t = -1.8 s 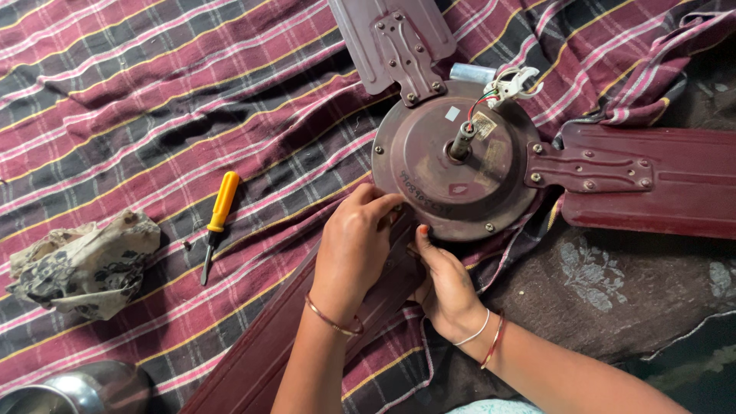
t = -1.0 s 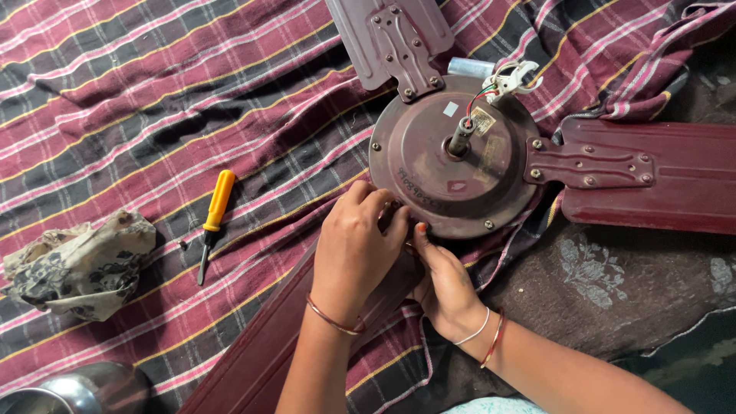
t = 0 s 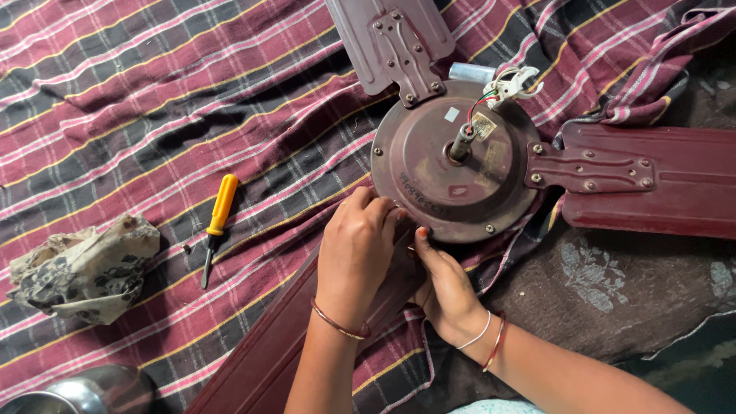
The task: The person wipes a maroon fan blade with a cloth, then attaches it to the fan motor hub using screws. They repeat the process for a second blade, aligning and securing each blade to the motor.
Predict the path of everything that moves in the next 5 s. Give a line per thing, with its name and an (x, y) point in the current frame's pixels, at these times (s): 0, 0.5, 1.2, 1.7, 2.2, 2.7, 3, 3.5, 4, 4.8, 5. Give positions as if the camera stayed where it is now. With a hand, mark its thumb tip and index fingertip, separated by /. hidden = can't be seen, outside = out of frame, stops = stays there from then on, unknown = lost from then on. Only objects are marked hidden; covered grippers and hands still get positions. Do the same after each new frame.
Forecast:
left hand: (397, 212)/(393, 206) (397, 211)/(394, 203) (384, 212)/(384, 197) (381, 218)/(388, 192) (399, 234)/(402, 216) (406, 229)/(408, 217) (405, 236)/(413, 219) (401, 233)/(415, 212) (424, 230)/(423, 219) (410, 229)/(408, 215) (400, 244)/(416, 212)
right hand: (424, 232)/(392, 245) (423, 229)/(389, 244) (425, 268)/(409, 245) (416, 269)/(399, 249) (416, 266)/(402, 250) (414, 265)/(400, 249) (418, 261)/(400, 251) (417, 261)/(406, 244) stops

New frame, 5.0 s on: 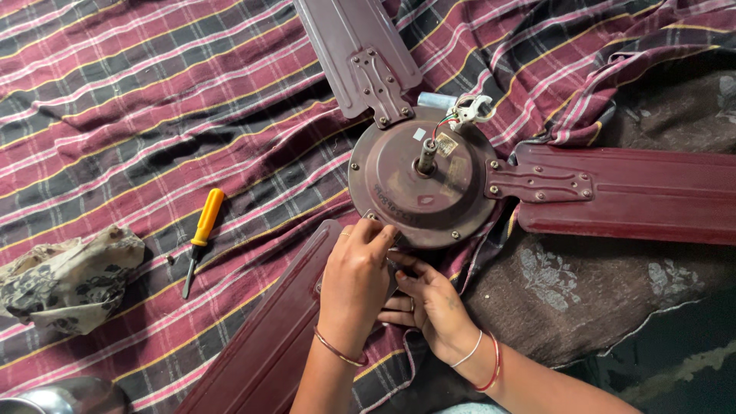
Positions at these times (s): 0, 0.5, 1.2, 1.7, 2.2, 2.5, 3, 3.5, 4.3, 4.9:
left hand: (381, 258)/(395, 227) (387, 250)/(394, 226) (378, 251)/(392, 225) (381, 247)/(390, 227) (377, 250)/(395, 224) (391, 239)/(389, 227) (392, 239)/(391, 229) (378, 248)/(391, 217) (391, 242)/(392, 228) (396, 248)/(398, 227)

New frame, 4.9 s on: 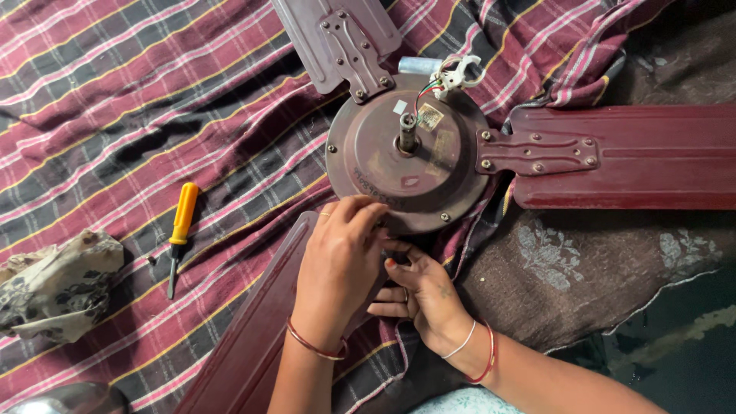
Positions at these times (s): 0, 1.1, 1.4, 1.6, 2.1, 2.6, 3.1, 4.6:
white plastic connector bracket with capacitor: (454, 74) (454, 74) (454, 74) (454, 74) (454, 74) (454, 74) (454, 74) (440, 85)
left hand: (382, 233)/(383, 211) (378, 229)/(381, 219) (369, 250)/(391, 213) (381, 224)/(380, 215) (364, 245)/(381, 213) (370, 235)/(372, 209) (388, 229)/(379, 218) (373, 144)/(376, 108)
right hand: (389, 261)/(382, 246) (390, 261)/(383, 246) (389, 261)/(384, 247) (390, 260)/(385, 246) (389, 261)/(381, 247) (391, 265)/(378, 249) (471, 242)/(451, 229) (458, 85)/(437, 54)

